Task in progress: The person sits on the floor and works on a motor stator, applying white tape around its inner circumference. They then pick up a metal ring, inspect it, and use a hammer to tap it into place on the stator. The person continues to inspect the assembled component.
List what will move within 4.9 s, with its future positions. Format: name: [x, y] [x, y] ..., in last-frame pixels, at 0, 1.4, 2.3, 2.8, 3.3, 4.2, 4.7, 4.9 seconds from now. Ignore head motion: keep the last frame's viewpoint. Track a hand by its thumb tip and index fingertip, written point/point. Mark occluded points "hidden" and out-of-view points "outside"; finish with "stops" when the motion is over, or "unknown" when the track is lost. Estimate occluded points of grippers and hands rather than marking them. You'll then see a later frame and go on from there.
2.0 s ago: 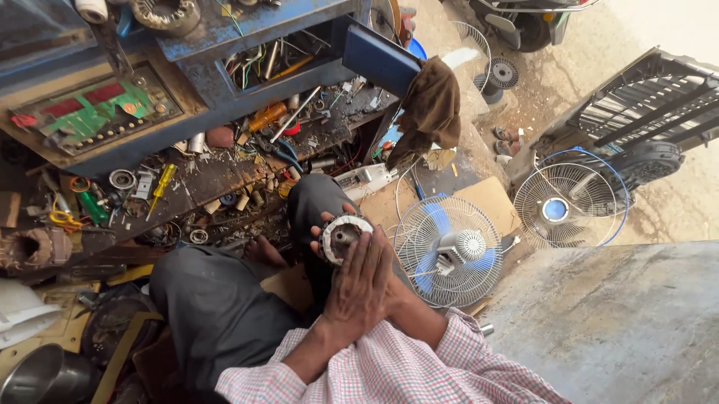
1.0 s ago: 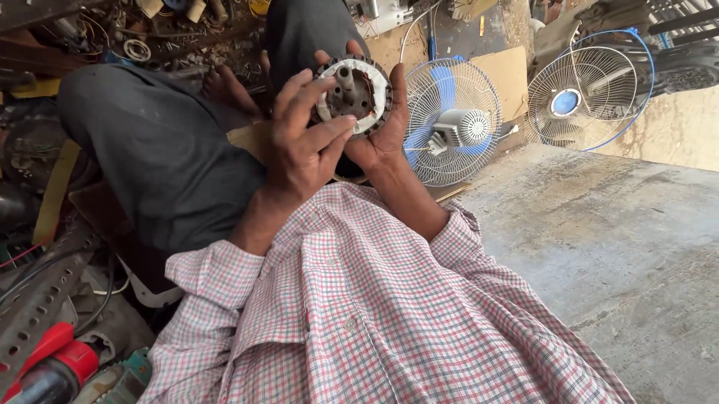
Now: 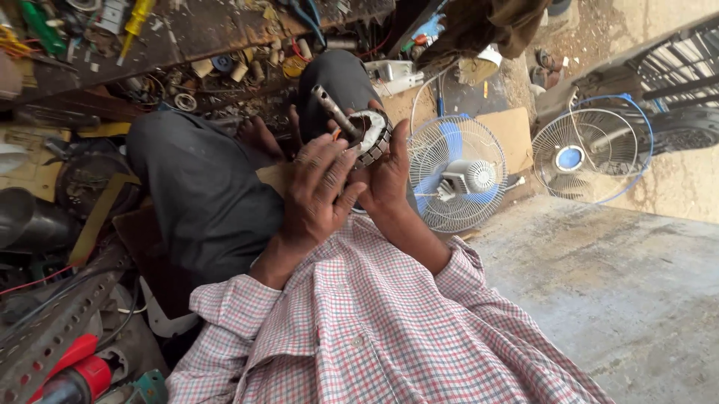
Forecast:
motor stator with white tape and shaft: [364, 137] [367, 150] [295, 100] hidden hidden [145, 22] [144, 9] [144, 9]
thin roll of tape: [361, 201] [361, 201] [361, 201] [361, 201] [375, 202] [293, 79] [290, 76] [286, 75]
left hand: [364, 183]/[350, 152] [364, 137]/[373, 104] [336, 117]/[289, 76] unknown
right hand: [408, 125]/[367, 103] [376, 146]/[387, 135] [347, 229]/[348, 181] [357, 231]/[358, 191] [395, 199]/[390, 179] [290, 97]/[283, 80] [286, 91]/[286, 79] [285, 92]/[285, 80]

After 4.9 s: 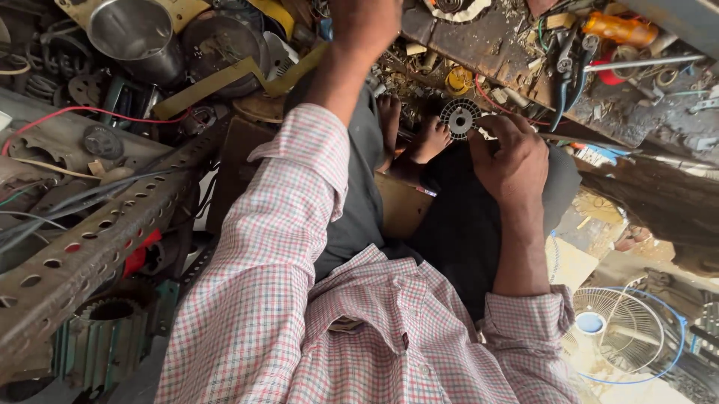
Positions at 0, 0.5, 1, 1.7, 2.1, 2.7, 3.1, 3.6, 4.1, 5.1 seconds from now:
slotted metal stator ring: hidden hidden hidden hidden outside [447, 136] [477, 149] [490, 160] [490, 164] [458, 164]
yellow screwdriver: hidden outside [474, 131] [468, 312] hidden hidden hidden hidden hidden hidden
right hand: [472, 133]/[481, 122] [468, 129]/[477, 116] [473, 155]/[520, 134] [466, 305]/[468, 295] [449, 319]/[468, 298] [456, 332]/[467, 308] [483, 342]/[498, 306] [487, 346]/[497, 305] [487, 363]/[495, 323] [507, 343]/[511, 329]

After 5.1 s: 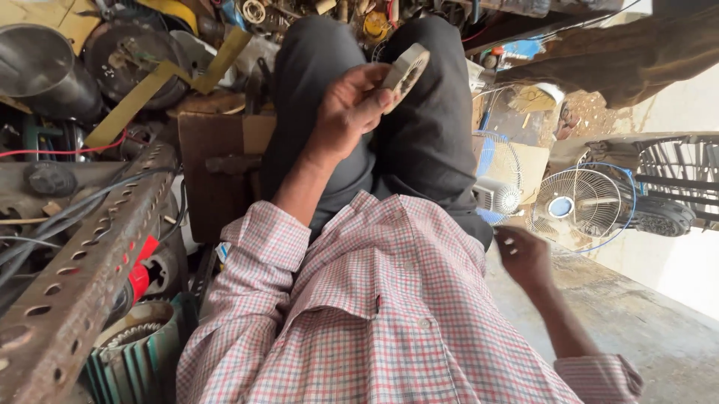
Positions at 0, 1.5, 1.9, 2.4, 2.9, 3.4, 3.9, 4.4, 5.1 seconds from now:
slotted metal stator ring: [406, 74] [434, 144] [444, 150] [439, 151] [438, 144] [409, 155] [412, 136] [438, 152] [430, 145]
left hand: [391, 96]/[402, 76] [408, 148]/[398, 147] [379, 117]/[370, 102] [418, 149]/[415, 142] [418, 213]/[441, 127] [432, 197]/[441, 111] [428, 197]/[411, 91] [440, 217]/[444, 106] [437, 226]/[450, 100]
right hand: [501, 234]/[499, 221] [504, 114]/[426, 101] [512, 120]/[433, 105] [506, 130]/[421, 112] [498, 124]/[411, 106] [402, 154]/[397, 146] [422, 141]/[428, 137] [482, 170]/[478, 158] [666, 176]/[645, 136]

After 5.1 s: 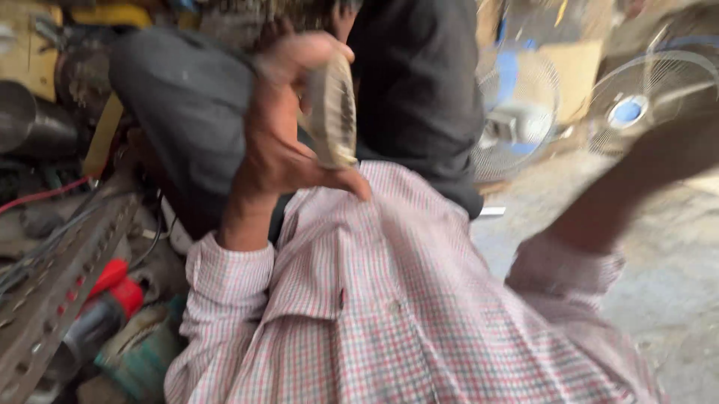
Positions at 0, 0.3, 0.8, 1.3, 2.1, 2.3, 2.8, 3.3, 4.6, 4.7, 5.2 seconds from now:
slotted metal stator ring: [333, 112] [423, 128] [422, 124] [420, 102] [437, 96] [389, 119] [354, 118] [361, 106] [438, 95] stops
left hand: [379, 202]/[329, 49] [401, 183]/[429, 114] [384, 135]/[373, 130] [610, 143]/[625, 123] [408, 138]/[405, 97] [400, 150]/[393, 81] [383, 170]/[356, 57] [379, 167]/[360, 52] [396, 116]/[392, 103] [396, 115]/[391, 105] [384, 108]/[369, 106]
right hand: outside [483, 88]/[407, 92] [515, 85]/[398, 83] [496, 51]/[386, 60] [516, 77]/[430, 40] [427, 104]/[391, 67] [353, 135]/[353, 114] [360, 122]/[367, 101] [518, 74]/[410, 55] [517, 81]/[410, 52] [517, 80]/[414, 55]

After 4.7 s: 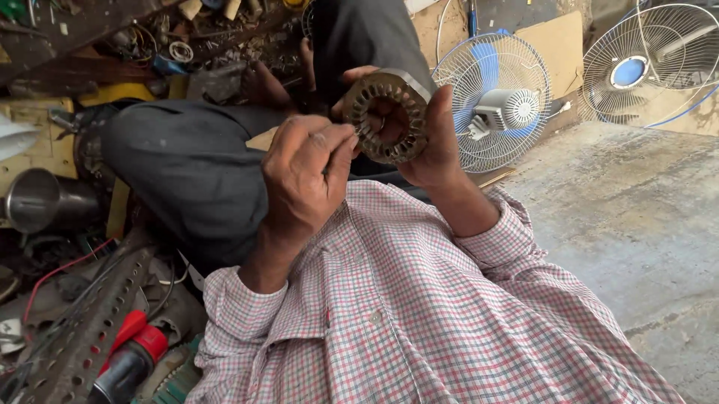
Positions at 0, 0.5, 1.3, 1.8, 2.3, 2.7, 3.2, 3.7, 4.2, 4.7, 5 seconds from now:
slotted metal stator ring: [388, 116] [388, 115] [360, 97] [357, 84] [357, 106] [326, 108] [338, 114] [329, 113] [389, 110] [386, 120] [393, 122]
left hand: [354, 139]/[346, 131] [341, 135]/[327, 135] [377, 129]/[372, 83] [349, 113]/[345, 109] [374, 164]/[339, 64] [355, 149]/[314, 61] [362, 161]/[329, 68] [369, 156]/[320, 62] [409, 160]/[386, 65] [401, 193]/[380, 74] [405, 183]/[383, 71]
right hand: [454, 86]/[356, 79] [458, 85]/[361, 80] [378, 113]/[352, 110] [357, 130]/[347, 116] [354, 162]/[348, 121] [358, 153]/[353, 124] [365, 135]/[367, 124] outside [404, 136]/[402, 113] [417, 138]/[408, 103] [430, 136]/[423, 102]

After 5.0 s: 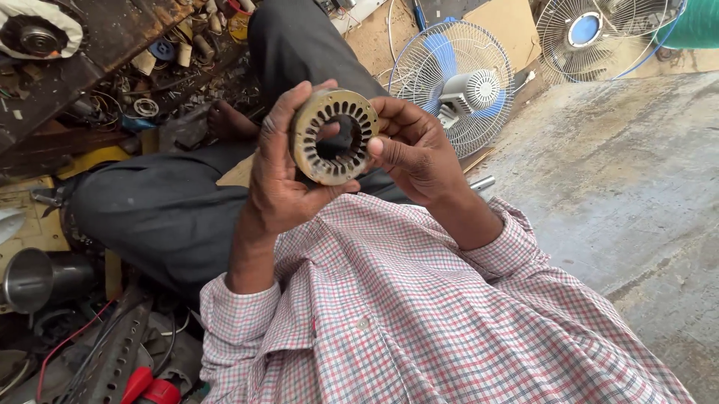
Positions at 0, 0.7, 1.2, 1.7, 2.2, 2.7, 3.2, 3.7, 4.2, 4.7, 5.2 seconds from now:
slotted metal stator ring: [335, 137] [338, 135] [376, 130] [367, 136] [434, 101] [380, 117] [381, 114] [348, 133] [335, 128] [350, 131] [342, 138]
left hand: [361, 194]/[304, 93] [359, 171]/[315, 115] [350, 159]/[357, 149] [343, 150]/[336, 144] [420, 126]/[427, 69] [361, 145]/[359, 136] [255, 91]/[209, 47] [333, 132]/[324, 97] [323, 138]/[312, 106] [313, 144]/[311, 111] [318, 152]/[303, 114]
right hand: [377, 141]/[363, 110] [362, 153]/[353, 99] [406, 98]/[351, 88] [400, 103]/[348, 94] [457, 93]/[399, 50] [417, 95]/[366, 68] [416, 81]/[367, 68] [373, 98]/[339, 104] [354, 131]/[337, 112] [381, 120]/[364, 100] [380, 134]/[359, 115]

